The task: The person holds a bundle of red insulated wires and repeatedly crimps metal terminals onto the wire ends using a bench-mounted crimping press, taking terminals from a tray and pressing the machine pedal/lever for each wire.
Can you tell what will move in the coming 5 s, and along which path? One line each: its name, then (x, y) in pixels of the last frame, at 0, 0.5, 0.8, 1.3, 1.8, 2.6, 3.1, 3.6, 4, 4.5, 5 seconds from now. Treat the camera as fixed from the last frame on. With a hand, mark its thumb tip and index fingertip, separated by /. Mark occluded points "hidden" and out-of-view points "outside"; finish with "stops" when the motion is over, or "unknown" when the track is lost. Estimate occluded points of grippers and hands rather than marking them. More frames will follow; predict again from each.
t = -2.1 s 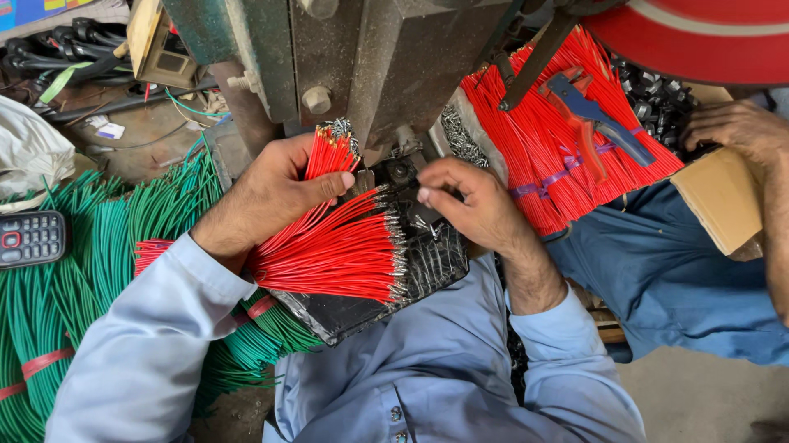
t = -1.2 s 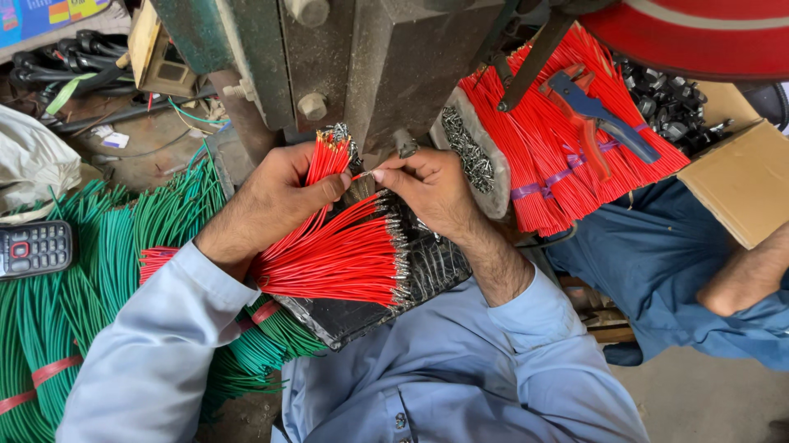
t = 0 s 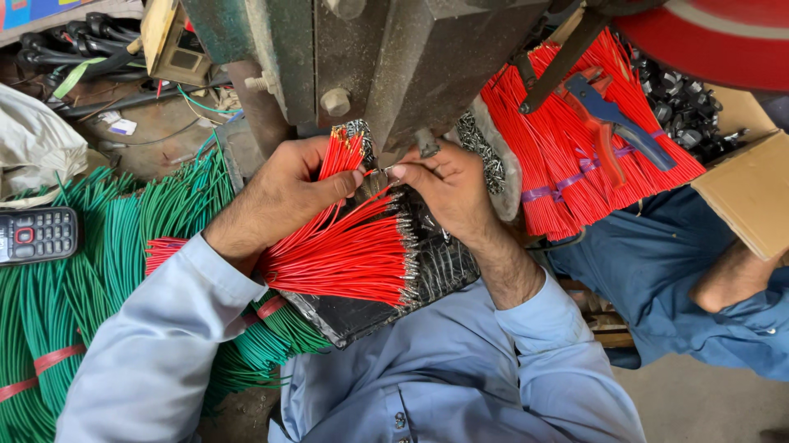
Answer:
left hand: (359, 176)/(361, 177) (359, 179)/(359, 181) (368, 194)/(365, 184) (362, 183)/(361, 178) (359, 180)/(361, 179) (360, 184)/(365, 180) (363, 187)/(366, 182) (361, 180)/(361, 179) (357, 178)/(357, 179) (366, 189)/(364, 187) (357, 181)/(360, 176)
right hand: (397, 169)/(397, 164) (392, 173)/(394, 173) (417, 194)/(408, 187) (436, 225)/(435, 214) (405, 177)/(401, 167) (394, 182)/(390, 174) (431, 209)/(428, 203) (400, 170)/(399, 165) (391, 172)/(394, 172) (441, 214)/(435, 206) (458, 200)/(445, 191)

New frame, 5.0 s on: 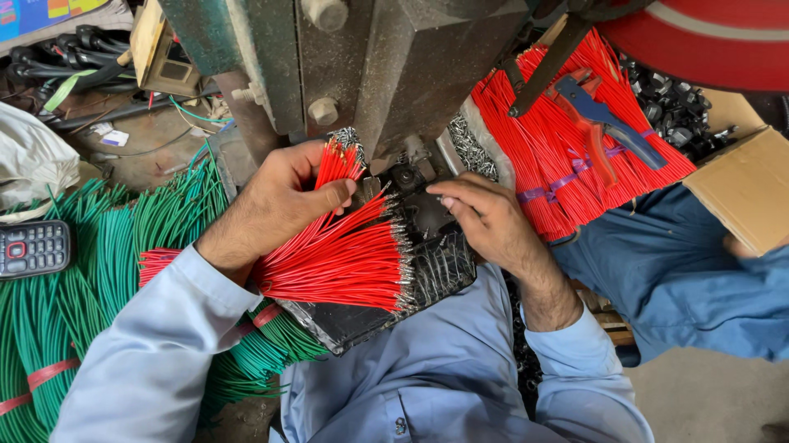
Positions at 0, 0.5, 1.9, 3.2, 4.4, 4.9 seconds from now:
left hand: (350, 187)/(353, 182) (347, 185)/(351, 187) (359, 202)/(359, 204) (349, 188)/(354, 184) (352, 185)/(354, 187) (358, 201)/(356, 188)
right hand: (452, 204)/(439, 195) (391, 175)/(391, 171) (431, 239)/(427, 227) (388, 187)/(383, 177) (385, 180)/(390, 180) (413, 191)/(405, 183)

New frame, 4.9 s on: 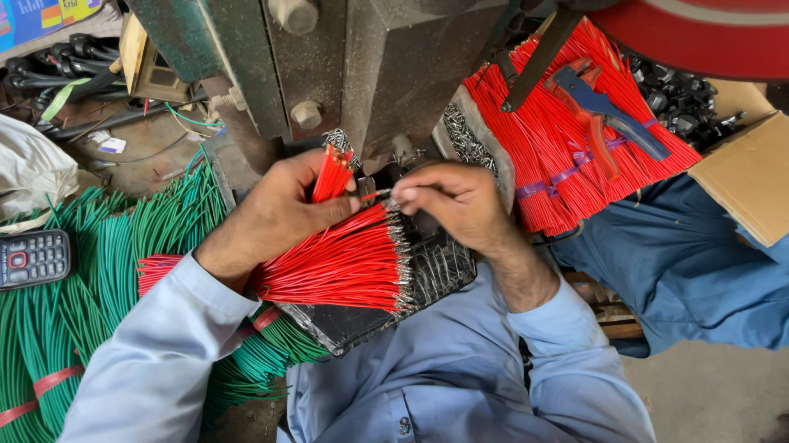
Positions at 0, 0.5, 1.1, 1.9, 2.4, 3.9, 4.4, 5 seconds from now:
left hand: (356, 202)/(353, 188) (352, 200)/(356, 199) (349, 195)/(352, 191) (349, 184)/(347, 187) stops
right hand: (411, 190)/(402, 182) (477, 155)/(470, 149) (443, 207)/(443, 201) (393, 175)/(393, 172) (384, 179)/(387, 181) (399, 178)/(393, 172) (388, 180)/(382, 171) (381, 178)/(381, 177)

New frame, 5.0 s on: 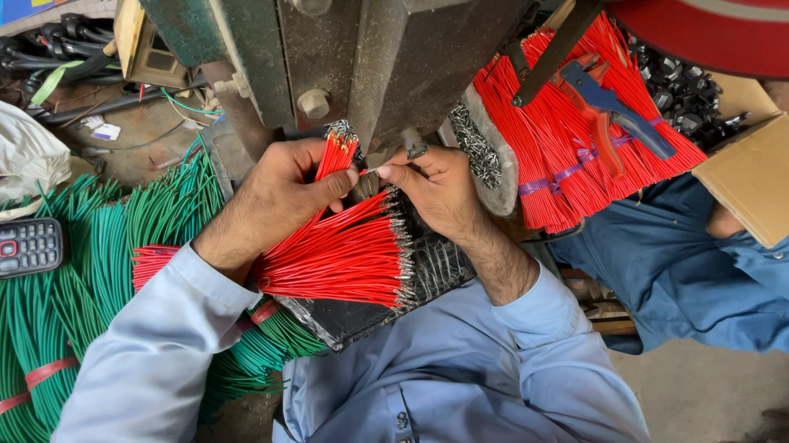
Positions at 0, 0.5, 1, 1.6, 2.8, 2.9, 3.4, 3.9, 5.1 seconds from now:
right hand: (384, 171)/(383, 170) (380, 172)/(381, 167) (433, 194)/(430, 183) (414, 171)/(405, 169) (418, 190)/(410, 182) (436, 199)/(428, 188) (418, 180)/(415, 171) (384, 171)/(386, 170) (418, 178)/(415, 171)

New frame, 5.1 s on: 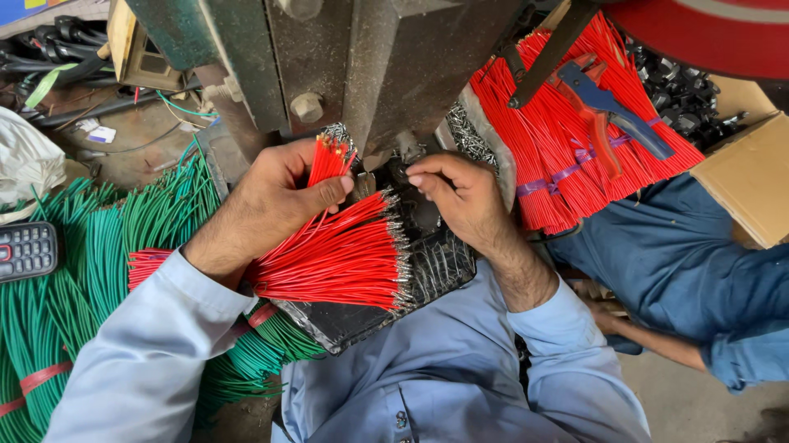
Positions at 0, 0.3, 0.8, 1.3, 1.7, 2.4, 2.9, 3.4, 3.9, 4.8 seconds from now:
bundle of red wires with metal terminals: (320, 256) (323, 257) (323, 257) (321, 256) (320, 257) (319, 256) (314, 272) (315, 263) stops
left hand: (349, 183)/(350, 184) (355, 189)/(358, 187) (350, 196)/(360, 187) (350, 184)/(355, 180) (347, 181)/(350, 182) (344, 181)/(347, 182) (357, 228)/(346, 213) (349, 199)/(352, 202) (346, 189)/(349, 189) (340, 184)/(343, 185)
right hand: (416, 180)/(413, 173) (397, 173)/(387, 167) (394, 177)/(386, 167) (393, 170)/(390, 166) (385, 169)/(385, 167) (380, 171)/(378, 170) (446, 213)/(433, 201) (437, 198)/(430, 192) (390, 174)/(387, 167) (380, 174)/(378, 172)

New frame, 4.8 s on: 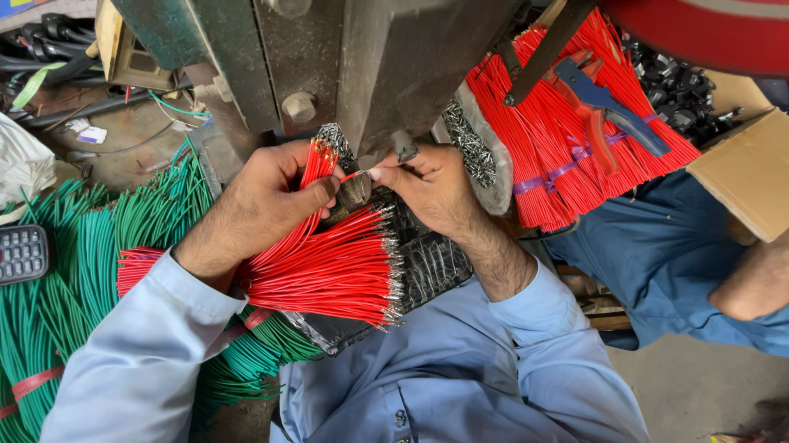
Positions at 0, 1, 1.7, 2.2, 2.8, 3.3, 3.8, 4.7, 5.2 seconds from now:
right hand: (376, 173)/(375, 171) (481, 145)/(471, 134) (436, 216)/(417, 202) (433, 209)/(415, 196) (422, 161)/(417, 146) (381, 171)/(382, 170) (379, 172)/(380, 167) (416, 175)/(410, 171) (381, 173)/(386, 174)

